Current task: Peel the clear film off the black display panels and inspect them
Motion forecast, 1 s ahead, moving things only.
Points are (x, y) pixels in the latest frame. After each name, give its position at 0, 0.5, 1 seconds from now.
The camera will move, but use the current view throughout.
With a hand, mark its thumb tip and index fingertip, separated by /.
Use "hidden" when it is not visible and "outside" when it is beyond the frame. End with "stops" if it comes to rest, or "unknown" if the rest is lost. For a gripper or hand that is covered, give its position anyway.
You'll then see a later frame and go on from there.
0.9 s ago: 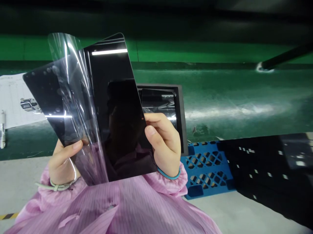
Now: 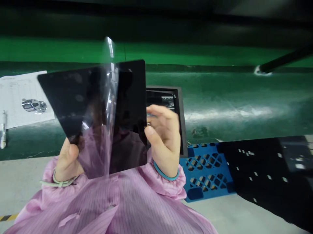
black display panel: (102, 118) (118, 129) (119, 129)
clear protective film: (104, 114) (118, 139) (127, 148)
left hand: (78, 139)/(83, 128) (106, 143)/(104, 130) (111, 149)/(105, 136)
right hand: (150, 128)/(150, 111) (144, 133)/(141, 136) (151, 137)/(155, 142)

